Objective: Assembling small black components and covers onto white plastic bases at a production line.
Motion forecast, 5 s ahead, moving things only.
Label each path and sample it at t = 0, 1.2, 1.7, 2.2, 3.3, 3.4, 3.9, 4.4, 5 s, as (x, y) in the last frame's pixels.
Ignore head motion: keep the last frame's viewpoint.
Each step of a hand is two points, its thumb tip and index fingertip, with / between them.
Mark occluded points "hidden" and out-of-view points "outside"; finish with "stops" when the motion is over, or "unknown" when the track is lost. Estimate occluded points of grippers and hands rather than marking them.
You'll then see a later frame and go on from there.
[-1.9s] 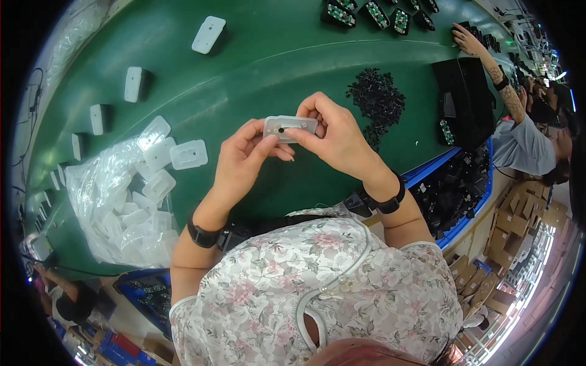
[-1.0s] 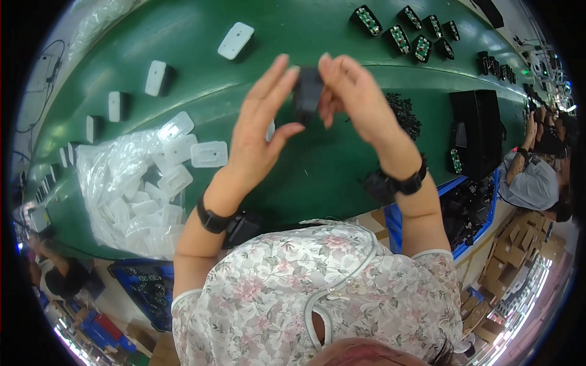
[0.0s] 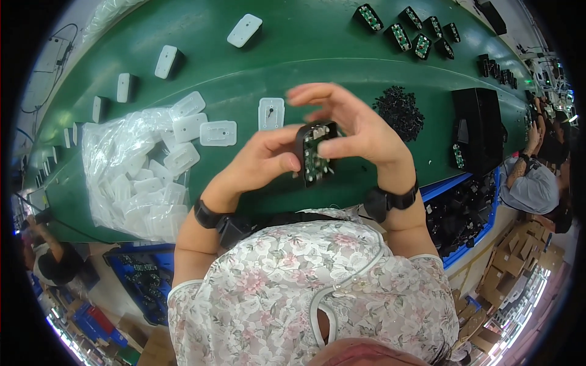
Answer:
translucent white plastic cover: (271, 113) hidden (277, 125) (290, 105) (275, 34) stops
black housing with circuit board: (316, 153) (286, 118) (280, 119) (285, 91) (277, 37) stops
translucent white plastic cover: (218, 134) (218, 134) (218, 134) (218, 134) (218, 134) (218, 134) (224, 133) (285, 146) (289, 153)
left hand: (304, 158)/(319, 131) (254, 134)/(276, 108) (263, 145)/(275, 113) (281, 107)/(276, 98) (269, 22)/(256, 31) (249, 19)/(237, 26) (225, 141)/(229, 124) (288, 131)/(291, 116) (283, 134)/(285, 123)
right hand: (320, 148)/(307, 106) (301, 128)/(288, 107) (300, 128)/(282, 107) (300, 104)/(293, 82) (409, 95)/(413, 94) (409, 94)/(413, 94) (414, 87)/(417, 87) (302, 121)/(303, 102) (306, 130)/(300, 124)

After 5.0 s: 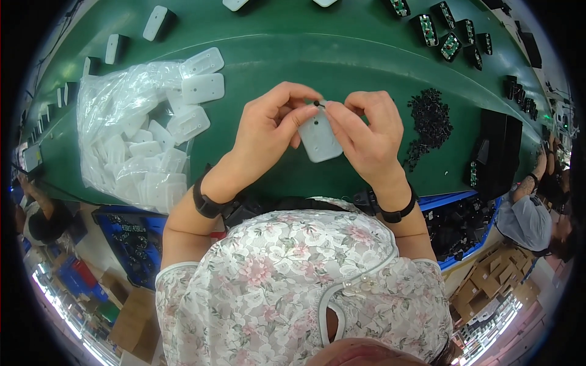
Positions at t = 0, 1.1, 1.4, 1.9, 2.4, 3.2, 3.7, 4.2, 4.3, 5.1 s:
translucent white plastic cover: (320, 136) (317, 99) (310, 94) (315, 120) (331, 115) (311, 105) (310, 99) (298, 118) (302, 113) (330, 77)
black housing with circuit board: (398, 6) (398, 6) (398, 6) (398, 6) (398, 6) outside (377, 63) (304, 104) (304, 106) (325, 63)
small black plastic button: (318, 103) (312, 105) (308, 99) hidden hidden (306, 99) (310, 97) hidden hidden hidden
left hand: (311, 110)/(315, 99) (306, 105)/(305, 105) (302, 99)/(302, 97) (322, 110)/(316, 111) (322, 101)/(332, 88) (303, 93)/(303, 77) (291, 110)/(301, 76) (269, 106)/(291, 76) (266, 107)/(295, 83) (309, 72)/(312, 49)
right hand: (337, 111)/(334, 104) (319, 109)/(327, 105) (323, 106)/(338, 83) (329, 107)/(342, 101) (344, 100)/(352, 90) outside (381, 70)/(385, 42) (323, 109)/(316, 84) (320, 111)/(311, 87) (347, 66)/(342, 48)

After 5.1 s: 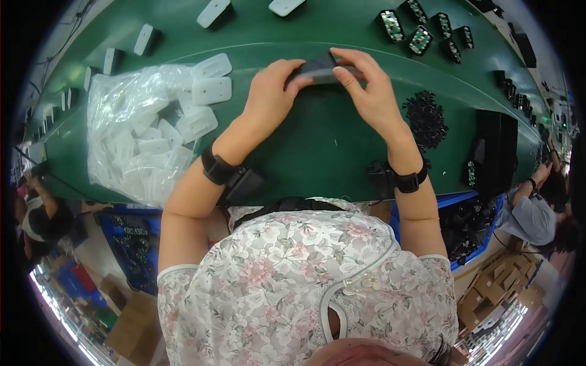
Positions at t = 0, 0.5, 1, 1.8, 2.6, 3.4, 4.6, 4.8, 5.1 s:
translucent white plastic cover: (322, 77) (325, 12) (287, 14) stops
black housing with circuit board: (318, 65) (327, 28) (295, 25) stops
translucent white plastic cover: (211, 91) (211, 91) (211, 91) (216, 72) (323, 113) (340, 102) (333, 103) (329, 107) (333, 116)
small black plastic button: hidden hidden hidden hidden hidden (342, 117) (324, 110) (327, 113) (327, 119)
left hand: (305, 76)/(307, 55) (323, 13)/(313, 20) (316, 79)/(311, 66) (208, 83)/(210, 70) (310, 113)/(321, 99) (330, 116)/(343, 106) (321, 114)/(319, 111) (318, 113)/(316, 114) (322, 121)/(319, 121)
right hand: (339, 69)/(334, 53) (420, 91)/(421, 83) (406, 103)/(411, 91) (415, 110)/(419, 106) (413, 105)/(416, 97) (349, 117)/(351, 97) (332, 116)/(340, 117) (339, 116)/(351, 106) (332, 124)/(343, 110)

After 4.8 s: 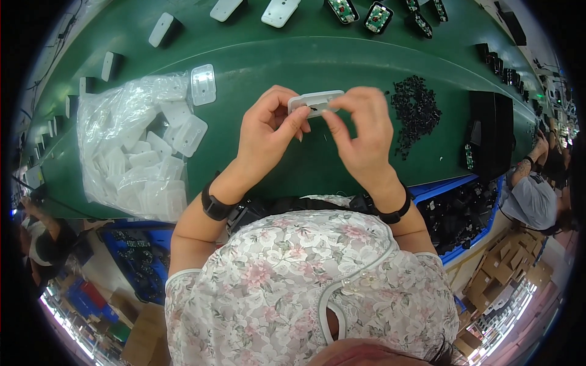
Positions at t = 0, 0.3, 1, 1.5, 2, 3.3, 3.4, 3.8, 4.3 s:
translucent white plastic cover: (315, 102) (321, 112) (277, 104) (290, 95) hidden (160, 36) (166, 36) stops
black housing with circuit board: (342, 9) (342, 9) outside (347, 72) (285, 102) (172, 47) (178, 44) stops
small black plastic button: (314, 109) (315, 115) (275, 101) (294, 95) hidden hidden hidden hidden hidden
left hand: (305, 110)/(303, 111) (310, 118)/(306, 118) (268, 89)/(267, 79) (277, 112)/(276, 80) (256, 112)/(282, 86) (163, 38)/(167, 42) (166, 37)/(171, 42) (170, 40)/(165, 55) (197, 75)/(176, 73)
right hand: (327, 111)/(338, 99) (321, 120)/(331, 104) outside (359, 87)/(355, 67) (310, 106)/(299, 88) (340, 78)/(331, 64) (339, 83)/(331, 71) (394, 80)/(384, 71) (421, 94)/(420, 87)

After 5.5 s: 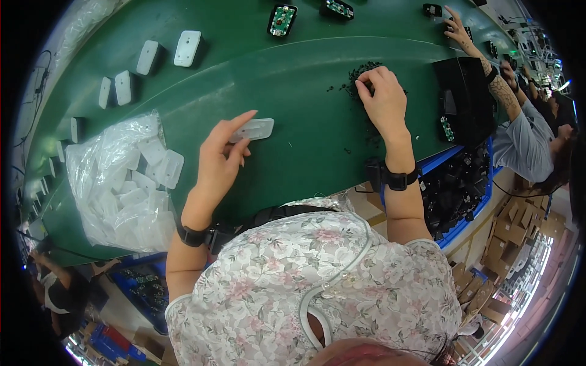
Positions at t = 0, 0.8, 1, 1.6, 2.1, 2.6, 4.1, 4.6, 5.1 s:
translucent white plastic cover: (254, 130) (264, 122) (258, 119) (268, 135) (260, 128) (263, 113) (229, 129) (248, 109) (233, 85)
black housing with circuit board: (282, 20) (282, 20) (282, 20) (282, 20) (282, 20) (282, 20) (244, 26) (308, 74) (241, 120)
small black plastic button: hidden (303, 90) (283, 112) (267, 128) (262, 124) (259, 123) (230, 124) (247, 109) hidden
left hand: (243, 140)/(251, 112) (255, 123)/(264, 115) (250, 123)/(256, 112) (259, 132)/(262, 125) (255, 130)/(255, 125) (259, 131)/(261, 124) (223, 119)/(206, 108) (242, 127)/(238, 95) (218, 138)/(229, 105)
right hand: (361, 81)/(366, 78) (307, 94)/(302, 79) (286, 106)/(287, 100) (264, 120)/(273, 120) (271, 123)/(272, 120) (271, 122)/(276, 118) (263, 27)/(246, 12) (322, 66)/(328, 52) (267, 120)/(247, 104)

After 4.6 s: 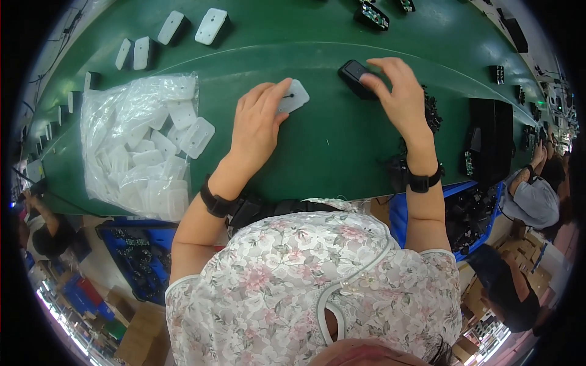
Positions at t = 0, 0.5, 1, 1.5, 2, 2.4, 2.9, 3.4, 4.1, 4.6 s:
translucent white plastic cover: (293, 95) (283, 69) (274, 45) (266, 24) (256, 10) (251, 11) stops
black housing with circuit board: (358, 78) (289, 103) (289, 105) (267, 45) (266, 24) (261, 21) stops
translucent white plastic cover: (197, 137) (197, 137) (197, 137) (197, 137) (197, 137) (197, 137) (191, 133) (290, 128) (299, 122) (315, 97)
left hand: (280, 112)/(287, 79) (255, 117)/(276, 86) (267, 128)/(282, 98) (253, 27)/(250, 27) (253, 15)/(237, 30) (135, 95)/(133, 98) (190, 142)/(177, 127) (267, 116)/(277, 103) (280, 103)/(285, 98) (300, 111)/(301, 91)
right hand: (370, 73)/(378, 62) (309, 111)/(294, 90) (309, 114)/(292, 94) (391, 65)/(395, 49) (413, 92)/(418, 90) (426, 88)/(429, 89) (397, 87)/(395, 82) (316, 112)/(318, 112) (303, 111)/(304, 109) (324, 111)/(327, 109)

